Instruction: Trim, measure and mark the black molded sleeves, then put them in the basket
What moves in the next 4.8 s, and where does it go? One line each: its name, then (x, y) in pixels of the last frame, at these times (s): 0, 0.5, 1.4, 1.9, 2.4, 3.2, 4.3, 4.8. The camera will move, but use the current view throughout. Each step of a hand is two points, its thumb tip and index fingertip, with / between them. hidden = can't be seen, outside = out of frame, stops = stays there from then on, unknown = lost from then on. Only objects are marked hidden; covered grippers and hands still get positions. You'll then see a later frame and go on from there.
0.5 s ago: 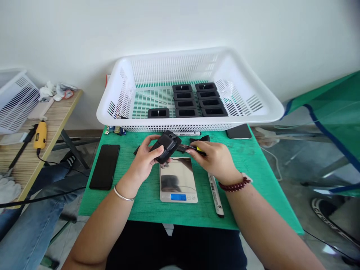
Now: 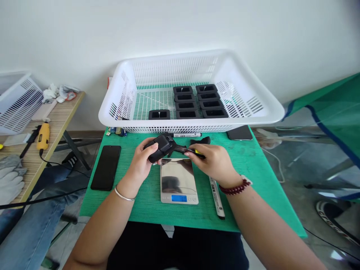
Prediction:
black molded sleeve: (159, 148) (160, 152) (160, 154) (159, 148) (157, 150) (162, 156) (160, 155) (156, 151)
left hand: (158, 144)/(157, 141) (158, 147)/(157, 148) (156, 146)/(158, 145) (158, 143)/(158, 145) (156, 145)/(155, 144) (160, 153)/(161, 149) (156, 150)/(157, 147) (150, 144)/(153, 145)
right hand: (187, 151)/(189, 151) (189, 151)/(191, 152) (187, 156)/(190, 156) (185, 157)/(188, 156) (186, 156)/(190, 156) (191, 148)/(195, 149) (189, 151)/(191, 152) (182, 159)/(185, 158)

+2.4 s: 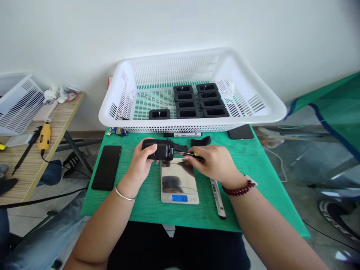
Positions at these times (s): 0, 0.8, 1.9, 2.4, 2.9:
black molded sleeve: (157, 150) (162, 156) (160, 155) (156, 151) (155, 150)
yellow and black utility knife: (195, 155) (200, 146) (197, 151) (193, 158) (194, 155)
left hand: (157, 145)/(155, 144) (160, 153)/(161, 149) (156, 150)/(157, 147) (150, 144)/(153, 145) (149, 145)/(153, 143)
right hand: (186, 156)/(191, 156) (192, 148)/(195, 149) (189, 151)/(192, 151) (182, 159)/(186, 157) (184, 156)/(187, 155)

